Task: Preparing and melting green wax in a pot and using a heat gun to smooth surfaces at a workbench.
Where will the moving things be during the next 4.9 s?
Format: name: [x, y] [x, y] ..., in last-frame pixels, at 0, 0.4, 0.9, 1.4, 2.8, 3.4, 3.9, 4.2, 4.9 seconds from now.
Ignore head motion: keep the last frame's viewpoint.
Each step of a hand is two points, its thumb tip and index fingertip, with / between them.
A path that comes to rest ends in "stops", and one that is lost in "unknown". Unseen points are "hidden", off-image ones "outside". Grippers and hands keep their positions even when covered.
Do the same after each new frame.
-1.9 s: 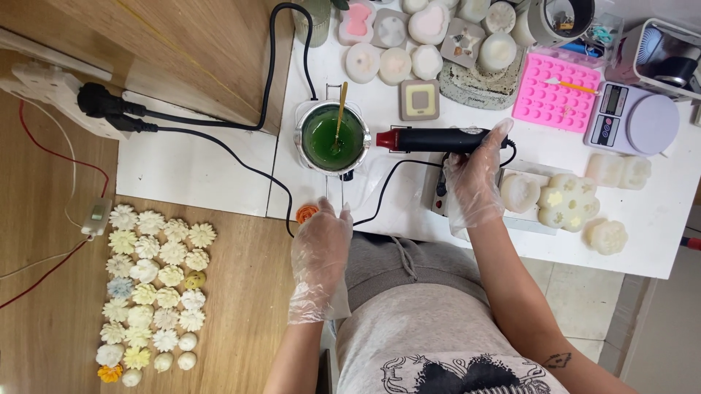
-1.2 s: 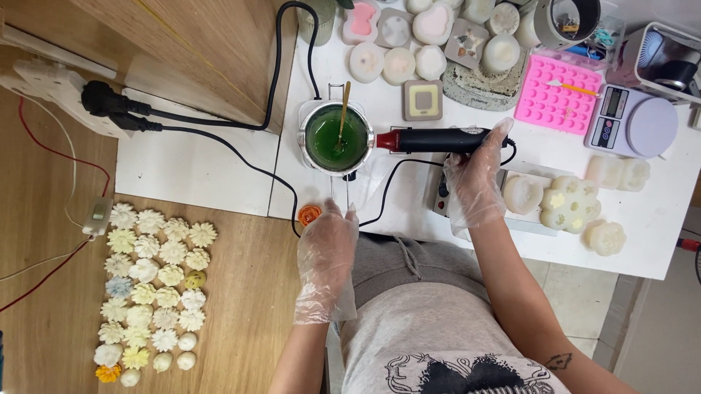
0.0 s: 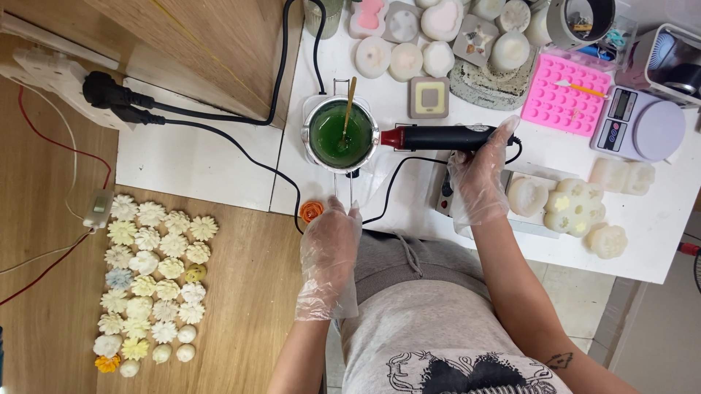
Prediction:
black heat gun with red nozzle: [445, 138] [449, 137] [451, 136] [453, 133] [454, 130] [452, 137] [450, 147] [454, 164] [441, 165]
right hand: [514, 121]/[478, 131] [521, 121]/[486, 130] [527, 120]/[491, 124] [529, 119]/[493, 120] [536, 119]/[493, 122] [513, 124]/[482, 118] [507, 136]/[484, 126] [523, 152]/[481, 160] [507, 163]/[477, 178]

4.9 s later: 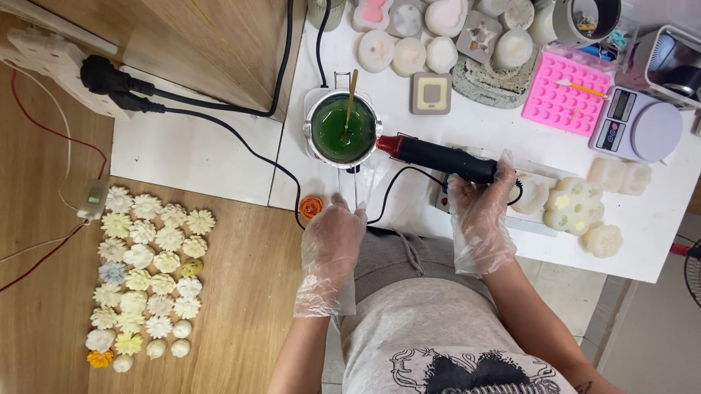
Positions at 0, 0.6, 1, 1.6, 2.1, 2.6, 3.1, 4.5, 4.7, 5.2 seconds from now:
black heat gun with red nozzle: [442, 159] [436, 172] [427, 180] [421, 194] [420, 191] [419, 192] [416, 196] [413, 200] stops
left hand: [361, 209]/[336, 206] [365, 207]/[335, 192] [362, 206]/[335, 201] [359, 204]/[333, 198] [359, 206]/[335, 211] [360, 203]/[336, 211] [357, 205]/[333, 217] [360, 207]/[347, 218] stops
right hand: [510, 157]/[479, 172] [495, 178]/[468, 183] [483, 189]/[462, 191] [471, 208]/[445, 206] [471, 207]/[443, 208] [470, 206]/[444, 207] [467, 212]/[444, 214] [458, 217]/[431, 219] stops

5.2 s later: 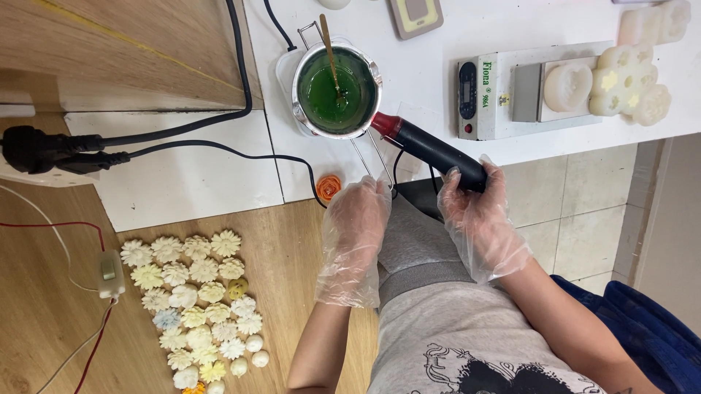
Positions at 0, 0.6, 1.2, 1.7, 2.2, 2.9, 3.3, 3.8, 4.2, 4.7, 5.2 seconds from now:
black heat gun with red nozzle: [432, 150] [431, 150] [442, 158] [432, 165] [444, 162] [417, 200] [415, 197] [408, 189] [433, 168] [435, 174] [446, 158]
right hand: [485, 156]/[453, 165] [486, 156]/[452, 166] [516, 156]/[488, 166] [494, 173]/[471, 178] [510, 169]/[480, 174] [435, 250]/[441, 206] [428, 238]/[445, 200] [403, 227]/[423, 192] [429, 208]/[448, 173] [428, 205]/[449, 172] [443, 179]/[476, 145]

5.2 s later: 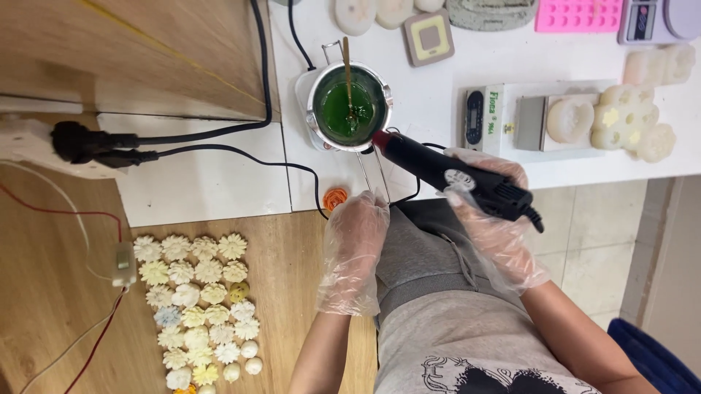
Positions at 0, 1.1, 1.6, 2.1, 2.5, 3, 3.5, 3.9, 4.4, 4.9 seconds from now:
black heat gun with red nozzle: [449, 175] [403, 215] [394, 218] [369, 219] [362, 213] [388, 201] [420, 181] [523, 65] [454, 69] [423, 78]
steel melting pot with wire handle: [348, 106] [350, 100] [353, 95] [362, 98] [369, 99] [350, 89] [356, 92] stops
left hand: [380, 200]/[374, 207] [371, 208]/[372, 194] [371, 207]/[371, 192] [371, 201]/[363, 194] [374, 196]/[363, 206] [369, 207]/[360, 196] [388, 186]/[386, 180] [379, 191]/[367, 168] [384, 184]/[387, 166] [383, 184]/[372, 174]
right hand: [445, 194]/[477, 164] [404, 243]/[403, 240] [395, 248]/[390, 252] [375, 256]/[360, 248] [382, 274]/[351, 243] [396, 239]/[376, 229] [409, 218]/[411, 191] [549, 57]/[562, 31] [482, 60]/[489, 30] [461, 62]/[456, 52]

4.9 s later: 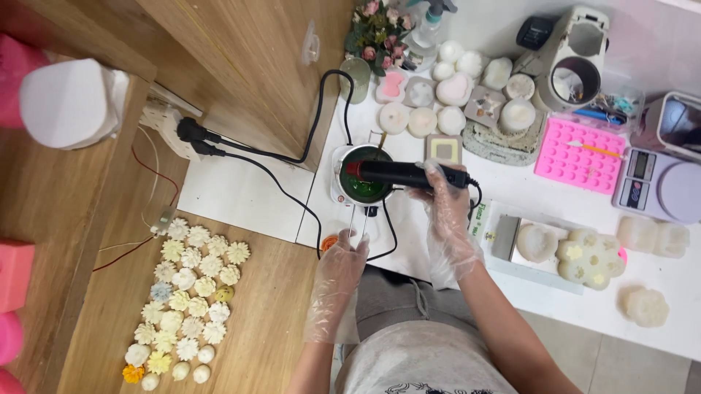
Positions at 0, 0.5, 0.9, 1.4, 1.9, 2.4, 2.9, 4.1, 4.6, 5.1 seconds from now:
black heat gun with red nozzle: [406, 174] [415, 179] [417, 183] [419, 190] [413, 193] [408, 185] [412, 184] [404, 188] [400, 193] [393, 199]
steel melting pot with wire handle: [365, 175] [369, 180] [373, 185] [374, 187] [364, 186] [365, 181] [366, 182] [366, 188] stops
left hand: [362, 248]/[357, 238] [359, 255]/[354, 241] [363, 250]/[341, 237] [356, 251]/[336, 232] [337, 244]/[320, 224] [337, 240]/[318, 218] [340, 240]/[318, 219] [321, 232]/[304, 207] stops
right hand: [432, 170]/[435, 166] [445, 176]/[440, 172] [446, 181]/[441, 175] [449, 191]/[445, 187] [443, 197]/[432, 197] [448, 188]/[436, 189] [446, 186]/[436, 184] [436, 186]/[434, 179] [421, 194]/[431, 182] [402, 202]/[414, 186]

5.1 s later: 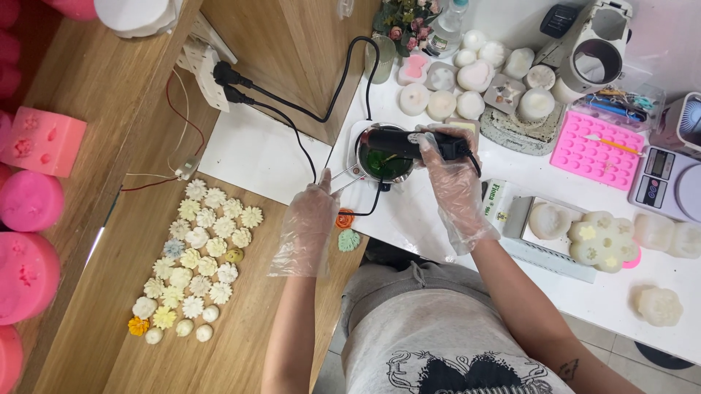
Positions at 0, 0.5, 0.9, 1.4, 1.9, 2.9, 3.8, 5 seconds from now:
black heat gun with red nozzle: [414, 143] [409, 143] [408, 142] [426, 144] [424, 148] [433, 147] [433, 145] [441, 138]
left hand: [338, 195]/[324, 169] [340, 196]/[325, 170] [339, 193]/[325, 168] [336, 192]/[323, 167] [336, 186]/[318, 172] [338, 185]/[321, 167] [337, 183]/[320, 165] [344, 195]/[321, 187]
right hand: [423, 144]/[436, 132] [416, 142]/[429, 132] [413, 144]/[428, 131] [445, 139]/[461, 132] [457, 136]/[462, 136] [460, 128]/[461, 131] [460, 129]/[461, 131] [473, 129]/[473, 122]

